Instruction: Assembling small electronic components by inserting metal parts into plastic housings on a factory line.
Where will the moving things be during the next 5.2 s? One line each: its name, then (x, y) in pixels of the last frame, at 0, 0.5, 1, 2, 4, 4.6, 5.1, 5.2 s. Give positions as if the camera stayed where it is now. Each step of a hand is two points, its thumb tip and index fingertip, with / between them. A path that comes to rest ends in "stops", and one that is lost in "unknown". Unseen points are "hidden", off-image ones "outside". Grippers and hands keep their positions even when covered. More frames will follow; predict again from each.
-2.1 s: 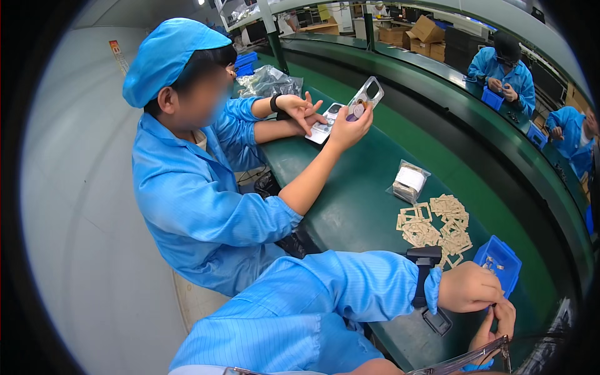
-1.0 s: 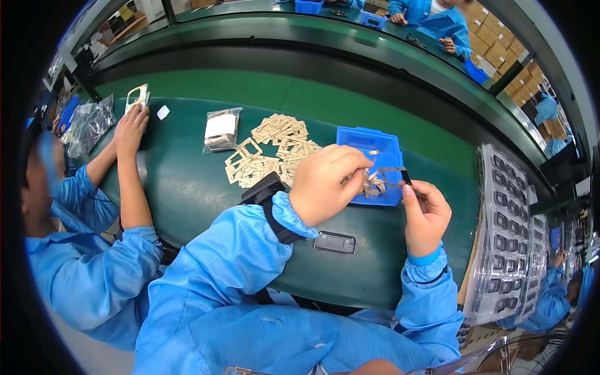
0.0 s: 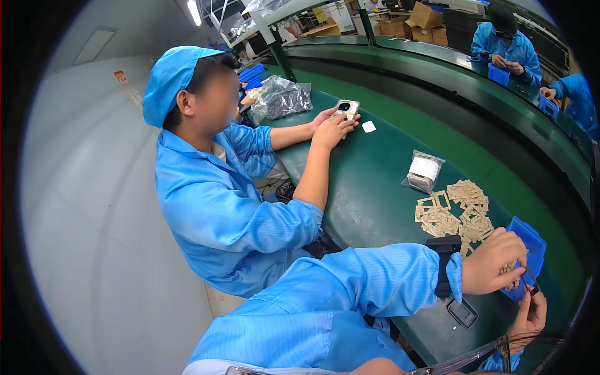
small black button frame insert: (531, 282) (517, 288) (514, 291) (513, 294) hidden hidden hidden hidden
left hand: (516, 272)/(518, 266) (512, 290)/(514, 285) (513, 285)/(515, 279) (511, 285)/(514, 279) (506, 308)/(512, 298) (511, 306)/(519, 295) (513, 299)/(515, 289) (514, 298)/(516, 289)
right hand: (528, 298)/(530, 291) (521, 303)/(523, 292) (518, 301)/(516, 294) (517, 300)/(514, 296) (520, 298)/(513, 300) (529, 295)/(521, 301) stops

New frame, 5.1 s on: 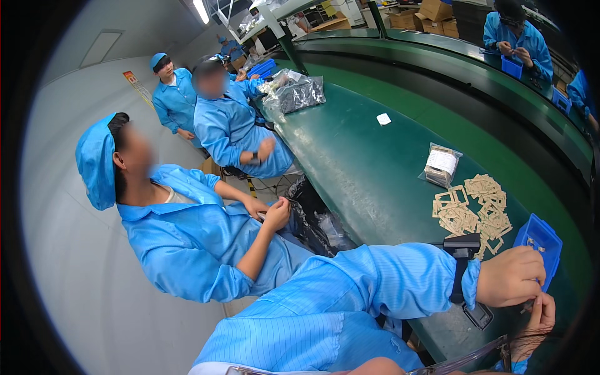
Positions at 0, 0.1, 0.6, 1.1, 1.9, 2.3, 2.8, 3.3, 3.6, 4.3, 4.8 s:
small black button frame insert: hidden hidden (531, 300) (530, 297) hidden hidden (548, 288) (541, 287) stops
left hand: (529, 301)/(531, 290) (529, 300)/(531, 290) (528, 296)/(530, 286) (527, 297)/(530, 287) (523, 306)/(528, 300) (522, 312)/(526, 304) (530, 275)/(536, 269) (527, 281)/(532, 275) (529, 288)/(536, 281) (533, 279)/(540, 274) (533, 281)/(542, 276)
right hand: (541, 296)/(535, 298) (542, 297)/(535, 299) (541, 300)/(536, 299) (540, 298)/(534, 298) (537, 300)/(532, 299) (539, 298)/(535, 297) (558, 296)/(555, 291) (550, 293)/(547, 292) (544, 294)/(542, 292) (549, 302)/(542, 289) (543, 309)/(547, 294)

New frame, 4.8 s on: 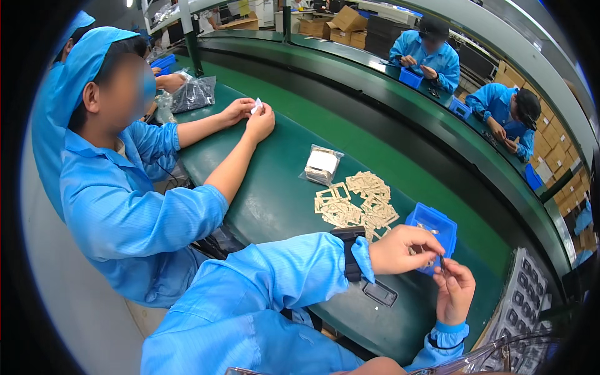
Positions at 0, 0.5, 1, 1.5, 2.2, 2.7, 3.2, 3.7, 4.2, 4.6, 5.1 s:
black plastic housing with clear window: (380, 292) (380, 292) (365, 290) (361, 300) (367, 304) (366, 304) (366, 305) (367, 304) (370, 304) stops
small black button frame insert: (438, 262) (410, 296) (411, 284) (394, 292) (375, 304) (365, 304) (363, 303) (363, 302) (369, 303) (376, 294) (376, 295)
left hand: (431, 258)/(440, 253) (373, 286)/(381, 273) (361, 321)/(357, 290) (348, 309)/(358, 291) (349, 317)/(360, 292) (347, 314)/(360, 299) (345, 311)/(359, 297) (345, 313)/(357, 302) (346, 312)/(355, 307) (352, 313)/(365, 305) (356, 300)/(371, 291)
right hand: (451, 279)/(451, 266) (414, 309)/(420, 301) (416, 296)/(421, 293) (401, 303)/(408, 296) (380, 312)/(385, 305) (374, 311)/(379, 305) (374, 310)/(378, 304) (371, 312)/(376, 305) (373, 314)/(379, 306) (388, 303)/(391, 300) (385, 311)/(383, 302)

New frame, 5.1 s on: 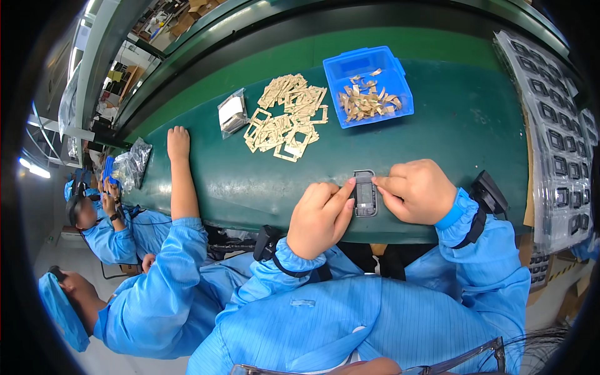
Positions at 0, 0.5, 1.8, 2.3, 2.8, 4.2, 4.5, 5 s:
black plastic housing with clear window: (365, 193) (370, 185) (412, 107) (403, 95) (403, 93) (397, 84) (412, 75) (397, 126)
left hand: (348, 200)/(354, 180) (362, 192)/(359, 184) (394, 109)/(387, 93) (381, 97)/(364, 90) (381, 92)/(372, 88) (391, 117)/(388, 102) (372, 100)/(370, 89) (390, 105)/(391, 95)
right hand: (388, 190)/(379, 183) (383, 184)/(384, 178) (429, 99)/(426, 92) (424, 113)/(422, 94) (428, 117)/(423, 96) (404, 118)/(407, 90) (416, 101)/(422, 75) (416, 112)/(410, 105)

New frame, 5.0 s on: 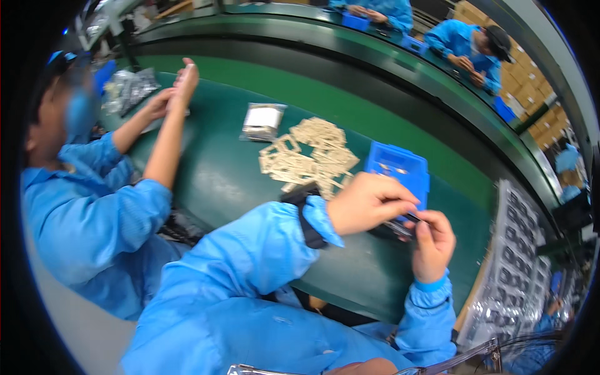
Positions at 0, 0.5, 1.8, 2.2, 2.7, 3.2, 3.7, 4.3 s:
black plastic housing with clear window: (401, 226) (409, 221) (406, 234) (427, 215) (410, 226) (411, 217) (410, 206) (416, 203)
left hand: (407, 209)/(411, 202) (405, 225)/(411, 209) (407, 232)/(403, 221) (413, 226)/(407, 210) (408, 214)/(408, 205) (403, 205)/(394, 195) (399, 197)/(397, 187) (405, 222)/(405, 213)
right hand: (421, 223)/(417, 214) (418, 219)/(420, 214) (418, 226)/(416, 221) (428, 216)/(429, 201) (425, 218)/(421, 209) (413, 227)/(420, 211) (410, 231)/(421, 205) (412, 228)/(423, 212)

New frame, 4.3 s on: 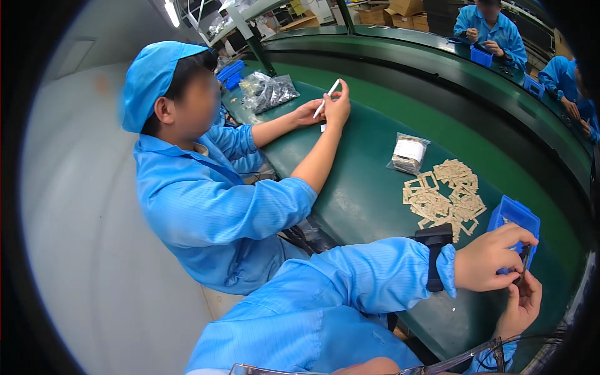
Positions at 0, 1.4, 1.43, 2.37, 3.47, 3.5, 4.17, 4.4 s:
black plastic housing with clear window: (523, 263) (522, 269) (522, 269) (517, 265) (518, 266) (518, 266) (523, 270) (511, 274)
small black button frame insert: hidden (509, 262) (508, 264) (506, 241) (498, 231) (498, 231) hidden hidden
left hand: (510, 279)/(513, 270) (511, 269)/(512, 263) (511, 270)/(512, 264) (512, 246)/(510, 240) (505, 230)/(510, 227) (505, 231)/(510, 228) (517, 254)/(525, 242) (509, 273)/(516, 264)
right hand: (511, 287)/(525, 273) (512, 287)/(524, 268) (512, 287)/(524, 268) (507, 289)/(518, 273) (526, 288)/(532, 264) (525, 288)/(531, 264) (526, 285)/(531, 265) (517, 278)/(523, 264)

